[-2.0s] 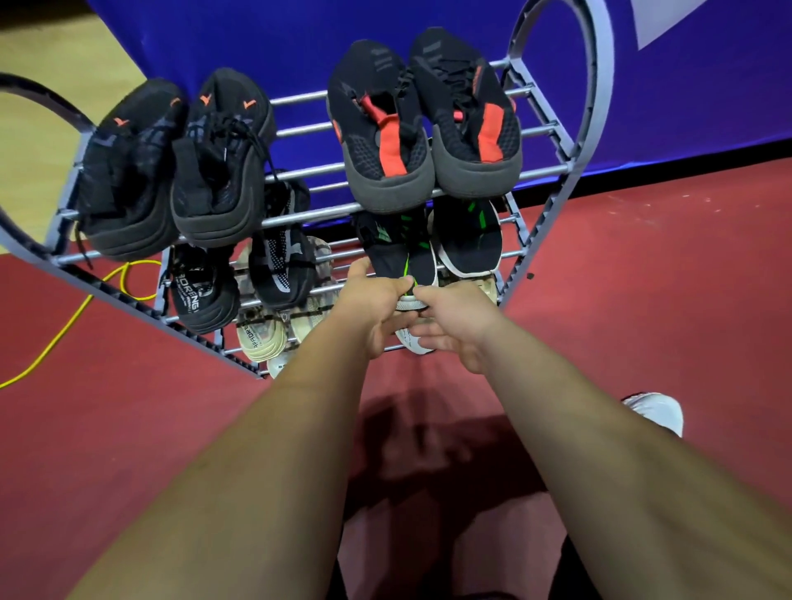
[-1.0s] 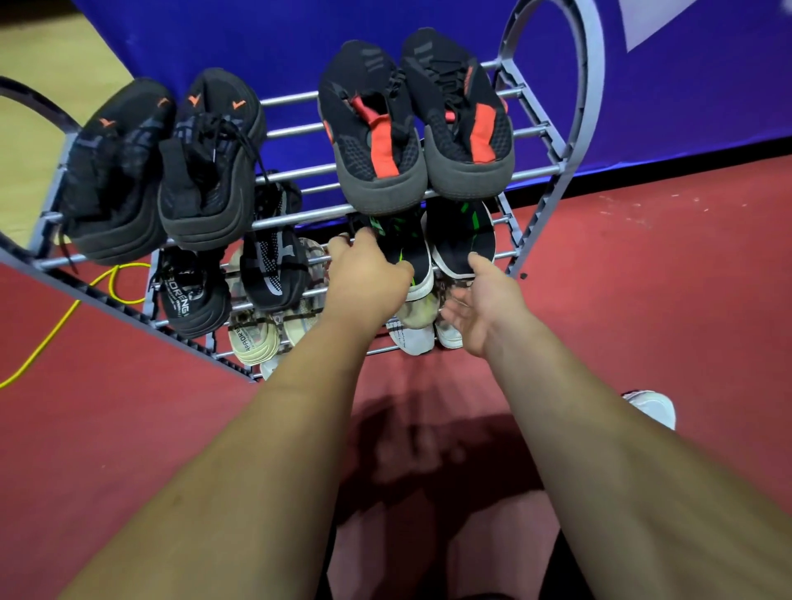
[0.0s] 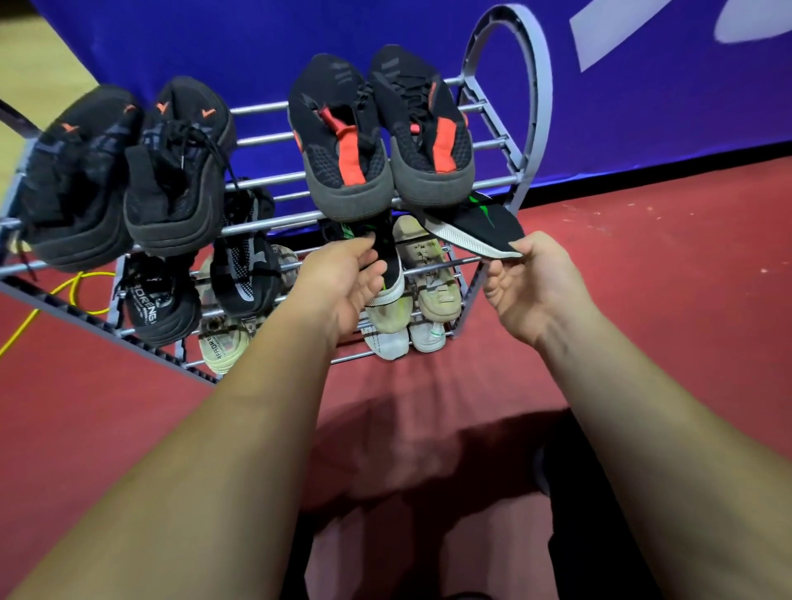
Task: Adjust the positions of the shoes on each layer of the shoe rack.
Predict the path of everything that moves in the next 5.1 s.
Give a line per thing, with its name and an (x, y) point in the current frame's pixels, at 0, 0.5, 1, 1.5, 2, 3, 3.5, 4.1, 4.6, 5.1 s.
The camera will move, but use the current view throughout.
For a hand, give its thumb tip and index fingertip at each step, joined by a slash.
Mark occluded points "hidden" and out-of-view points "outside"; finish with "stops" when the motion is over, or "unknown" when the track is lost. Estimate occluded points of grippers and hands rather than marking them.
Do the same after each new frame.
black sneaker with green stripes and white sole: (468, 225) (466, 242) (437, 262) (429, 274) (411, 282) (368, 238) (373, 250) (367, 256) (376, 255) (372, 252)
black sneaker with green stripes and white sole: (374, 247) (355, 237) (355, 237) (355, 237) (355, 237) (414, 242) (434, 243) stops
left hand: (372, 238)/(374, 243) (351, 225)/(367, 238) (354, 274)/(365, 270) (373, 315)/(387, 300) (387, 346)/(407, 330) (385, 257)/(379, 256) (389, 268)/(381, 269) (382, 277)/(388, 280) (396, 271)/(370, 267) (400, 304)/(379, 273)
right hand: (504, 248)/(495, 241) (574, 267)/(564, 259) (531, 217)/(508, 229) (494, 241)/(485, 232) (467, 236)/(456, 228) (380, 271)/(368, 289) (438, 258)/(432, 277) (449, 254)/(432, 276) (443, 257)/(436, 272) (438, 255)/(429, 279)

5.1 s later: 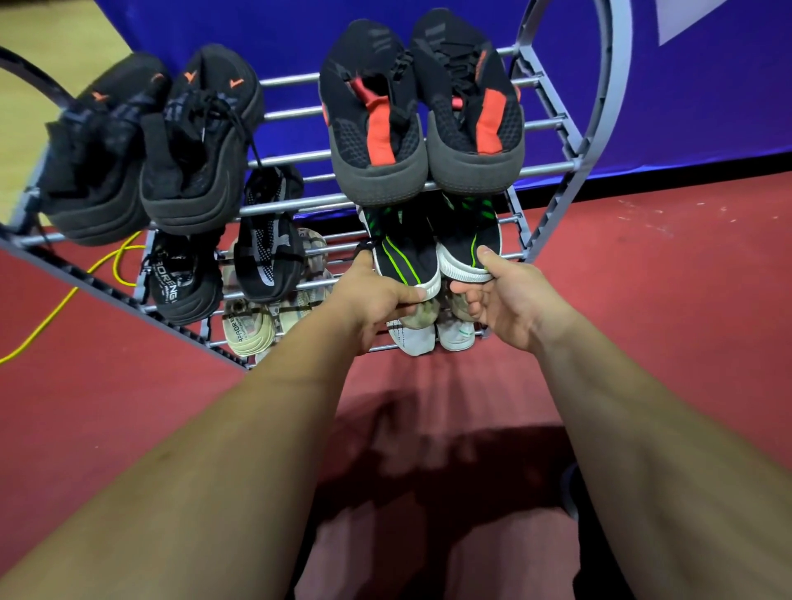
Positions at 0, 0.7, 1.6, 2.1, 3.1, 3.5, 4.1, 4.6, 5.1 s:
black sneaker with green stripes and white sole: (401, 242) (396, 234) (387, 218) stops
black sneaker with white pattern and lettering: (269, 238) (269, 238) (269, 238) (269, 238) (269, 238) (268, 258) (268, 256) (283, 248) (305, 264)
black sneaker with white pattern and lettering: (186, 276) (186, 276) (186, 276) (186, 276) (164, 270) (177, 270) (183, 267) (164, 264) (154, 267)
left hand: (426, 301)/(406, 266) (414, 281)/(396, 244) (381, 300)/(354, 268) (18, 413)/(23, 382) (195, 301)/(156, 282) (200, 301)/(163, 284) (207, 297)/(173, 278) (159, 264)/(172, 265) (208, 265)/(227, 292)
right hand: (473, 250)/(461, 275) (471, 255)/(460, 277) (460, 263)/(455, 302) (291, 319)/(295, 336) (262, 269)/(263, 309) (260, 280)/(251, 304) (257, 290)/(252, 298) (300, 257)/(281, 275) (375, 275)/(372, 296)

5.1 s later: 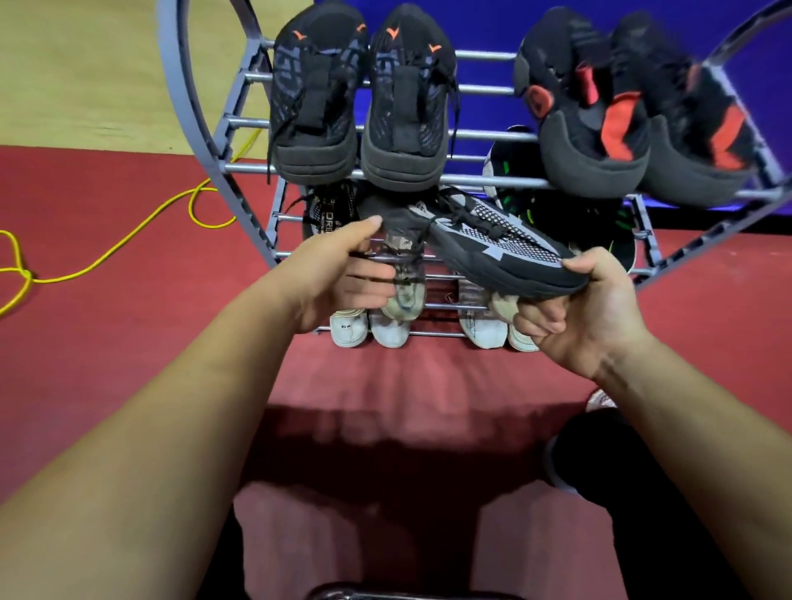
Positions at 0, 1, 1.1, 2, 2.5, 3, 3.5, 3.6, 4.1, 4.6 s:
black sneaker with white pattern and lettering: (476, 241) (406, 237) (405, 236) (392, 234) (394, 232) (392, 229) (394, 212) stops
black sneaker with white pattern and lettering: (329, 210) (329, 210) (329, 210) (324, 225) (331, 226) (330, 223) stops
left hand: (383, 223)/(381, 253) (375, 244)/(394, 249) (381, 244)/(397, 257) (332, 260)/(304, 230) (348, 263)/(314, 241) (333, 264)/(317, 233) (544, 324)/(493, 246) (582, 329)/(525, 245) (523, 332)/(486, 267) (533, 336)/(516, 336)
right hand: (561, 265)/(542, 284) (432, 218)/(413, 235) (416, 220)/(405, 233) (388, 244)/(406, 234) (376, 263)/(402, 229) (402, 271)/(419, 231) (575, 333)/(594, 264) (645, 338)/(653, 274) (693, 366)/(691, 326) (646, 357)/(658, 368)

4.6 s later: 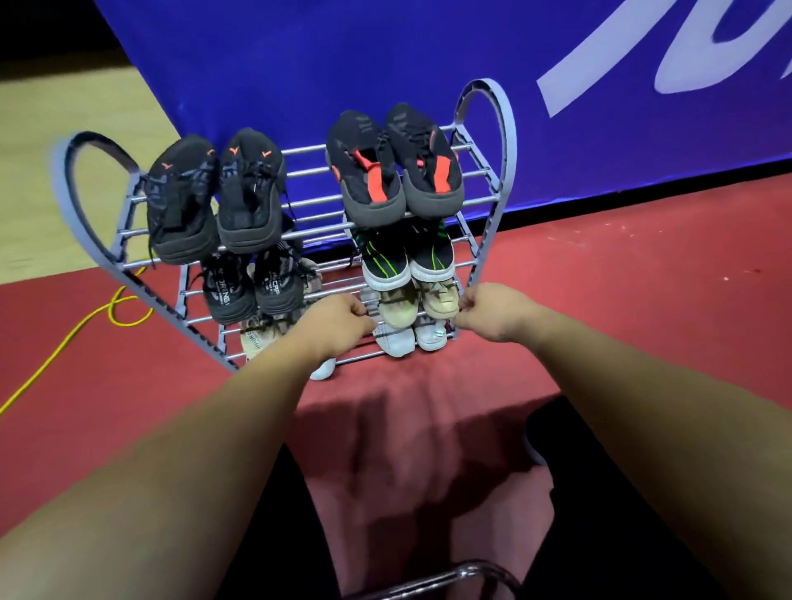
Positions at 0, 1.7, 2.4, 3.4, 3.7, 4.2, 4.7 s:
beige sneaker with lime accents: (397, 306) (388, 311) (338, 335) (401, 313) (389, 309) stops
left hand: (373, 324)/(363, 328) (380, 329)/(386, 328) (292, 344)/(305, 344) (385, 306)/(384, 308) (387, 305)/(390, 318) (395, 324)/(398, 328) (401, 323)/(404, 326)
right hand: (454, 317)/(470, 323) (439, 313)/(434, 316) (416, 310)/(423, 323) (417, 324)/(412, 324) (399, 330)/(394, 325) (439, 302)/(438, 311) (430, 315)/(422, 316)

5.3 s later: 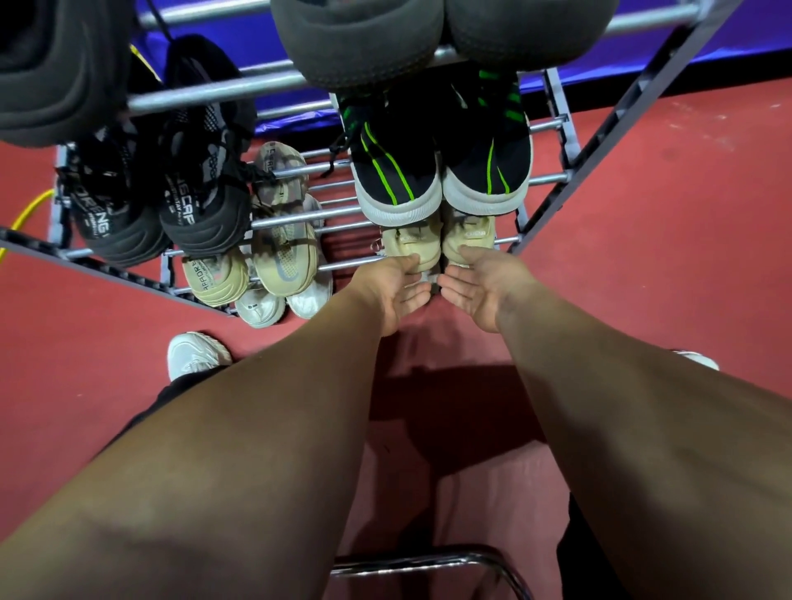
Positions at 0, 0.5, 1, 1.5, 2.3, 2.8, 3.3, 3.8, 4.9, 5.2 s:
beige sneaker with lime accents: (411, 244) (397, 207) stops
beige sneaker with pink and grey accents: (283, 223) (283, 223) (283, 223) (283, 223) (289, 256) (302, 248) (326, 257) (309, 293) (316, 305) (312, 329)
left hand: (422, 261)/(427, 268) (313, 287)/(307, 296) (111, 450)/(97, 454) (171, 344)/(161, 325) (222, 293)/(195, 275) (217, 291)/(195, 276) (190, 312)/(204, 308) (173, 274)/(222, 292) (219, 316)/(234, 329) (196, 323)/(199, 326)
right hand: (459, 255)/(451, 257) (399, 282)/(393, 294) (328, 399)/(352, 397) (291, 316)/(297, 328) (277, 283)/(273, 289) (293, 279)/(288, 280) (352, 300)/(338, 291) (359, 320)/(344, 315) (364, 318)/(351, 314) (345, 334)/(339, 331)

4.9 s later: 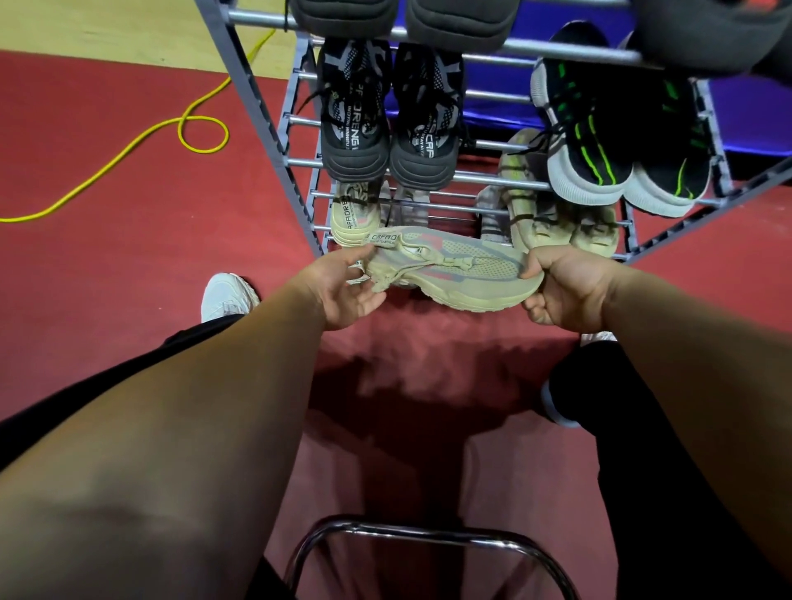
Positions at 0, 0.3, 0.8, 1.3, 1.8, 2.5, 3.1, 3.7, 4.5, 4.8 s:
beige sneaker with pink and grey accents: (448, 268) (437, 289) (423, 282) (442, 238) (414, 224) (413, 214) stops
white sneaker: (412, 208) (412, 208) (412, 208) (412, 208) (412, 208) (412, 208) (412, 208) (386, 232) (443, 262) (433, 261)
left hand: (379, 252)/(381, 268) (349, 255)/(349, 258) (377, 283)/(387, 307) (426, 267)/(427, 271) (364, 230)/(365, 262) (360, 215)/(364, 227) (350, 275)/(354, 276) (361, 269)/(362, 273) (401, 281)/(402, 294) (387, 275)/(393, 303)
right hand: (521, 280)/(508, 275) (508, 288)/(497, 286) (483, 223)/(468, 252) (440, 241)/(428, 260) (422, 230)/(424, 225) (413, 224)/(414, 230) (438, 291)/(429, 291) (409, 275)/(407, 278) (506, 318)/(489, 312) (510, 314)/(486, 314)

